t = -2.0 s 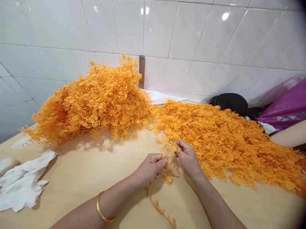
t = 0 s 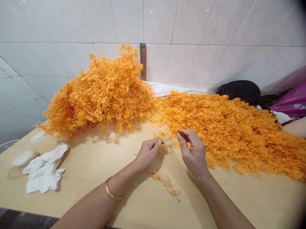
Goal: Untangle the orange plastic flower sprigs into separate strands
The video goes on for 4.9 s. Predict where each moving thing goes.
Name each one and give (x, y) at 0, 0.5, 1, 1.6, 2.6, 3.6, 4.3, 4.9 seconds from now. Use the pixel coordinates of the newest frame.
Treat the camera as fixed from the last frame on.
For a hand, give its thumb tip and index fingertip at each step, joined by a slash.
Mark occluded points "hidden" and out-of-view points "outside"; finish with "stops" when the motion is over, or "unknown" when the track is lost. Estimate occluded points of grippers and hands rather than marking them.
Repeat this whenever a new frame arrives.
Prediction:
orange plastic flower sprig: (157, 172) (160, 173) (155, 171) (154, 171) (160, 165) (148, 165) (149, 173) (148, 175)
left hand: (164, 142)/(159, 152) (166, 149)/(161, 158) (164, 141)/(161, 150) (171, 144)/(168, 144) (167, 139)/(164, 142) (143, 128)/(143, 133) (148, 134)/(149, 137) (164, 146)/(160, 151)
right hand: (181, 137)/(177, 134) (173, 139)/(172, 144) (174, 138)/(170, 138) (173, 140)/(169, 137) (173, 139)/(172, 143) outside (196, 219)/(193, 209) (164, 134)/(161, 129)

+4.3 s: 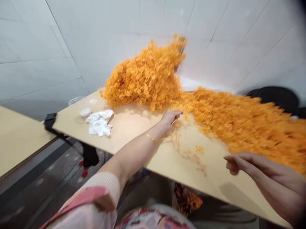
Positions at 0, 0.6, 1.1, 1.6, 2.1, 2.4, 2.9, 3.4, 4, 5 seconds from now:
orange plastic flower sprig: (178, 143) (180, 141) (180, 141) (180, 141) (181, 143) (181, 141) (182, 141) (181, 140) (177, 147) (187, 150)
left hand: (182, 112)/(183, 114) (198, 123)/(192, 127) (202, 128)/(190, 130) (202, 125)/(195, 131) (199, 121)/(195, 129) (197, 119)/(194, 126) (194, 115)/(192, 123) (195, 117)/(191, 124) (186, 112)/(185, 117) (171, 103)/(179, 109)
right hand: (232, 165)/(226, 162) (200, 112)/(194, 110) (210, 110)/(209, 115) (198, 120)/(198, 124) (230, 107)/(227, 112) (204, 113)/(203, 121) (220, 109)/(216, 113) unknown

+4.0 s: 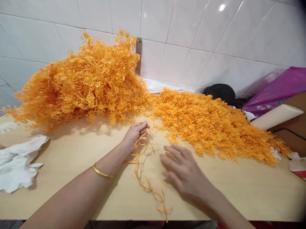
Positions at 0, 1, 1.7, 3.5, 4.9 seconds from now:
orange plastic flower sprig: (141, 170) (154, 169) outside hidden hidden
left hand: (147, 122)/(147, 128) (130, 113)/(140, 120) unknown
right hand: (167, 168)/(162, 154) (184, 206)/(170, 201) outside (126, 105)/(125, 107) (132, 94)/(135, 100)

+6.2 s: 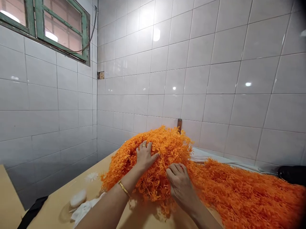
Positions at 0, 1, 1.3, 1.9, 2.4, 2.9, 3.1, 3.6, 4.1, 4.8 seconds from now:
orange plastic flower sprig: (164, 169) (177, 162) (172, 186) outside outside outside outside outside outside outside
left hand: (158, 154)/(152, 144) (149, 170)/(150, 151) (153, 159)/(146, 145) (154, 156)/(145, 146) (158, 162)/(150, 148) outside outside outside outside outside
right hand: (173, 177)/(167, 179) (157, 144)/(158, 145) (168, 158)/(167, 163) outside outside outside outside outside outside unknown

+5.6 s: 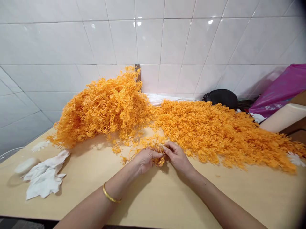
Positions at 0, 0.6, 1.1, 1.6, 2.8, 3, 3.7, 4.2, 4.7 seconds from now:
orange plastic flower sprig: (146, 150) (143, 146) (144, 147) (143, 151) (135, 149) (136, 148) (141, 148) (138, 147) (133, 149)
left hand: (165, 155)/(164, 153) (164, 150)/(163, 153) (164, 150)/(166, 148) (165, 149)/(167, 155) (152, 138)/(153, 141) (159, 145)/(156, 145) (164, 149)/(161, 157) (159, 144)/(158, 148) (158, 146)/(157, 149)
right hand: (162, 146)/(164, 152) (165, 142)/(164, 149) (169, 142)/(168, 137) (162, 144)/(162, 147) (157, 152)/(159, 155) (161, 147)/(161, 151) (165, 143)/(165, 150) (168, 141)/(165, 142) (183, 135)/(182, 137)

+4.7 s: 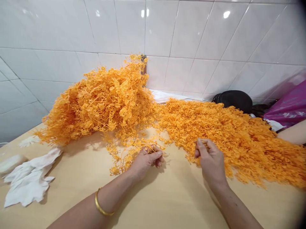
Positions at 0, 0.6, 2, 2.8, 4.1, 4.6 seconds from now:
left hand: (163, 153)/(162, 156) (160, 158)/(163, 158) (157, 147)/(159, 151) (164, 150)/(166, 157) (159, 143)/(162, 151) (160, 147)/(162, 155)
right hand: (195, 142)/(191, 143) (159, 144)/(157, 147) (180, 134)/(182, 139) (163, 143)/(162, 151) (163, 143)/(164, 151) (187, 131)/(187, 136)

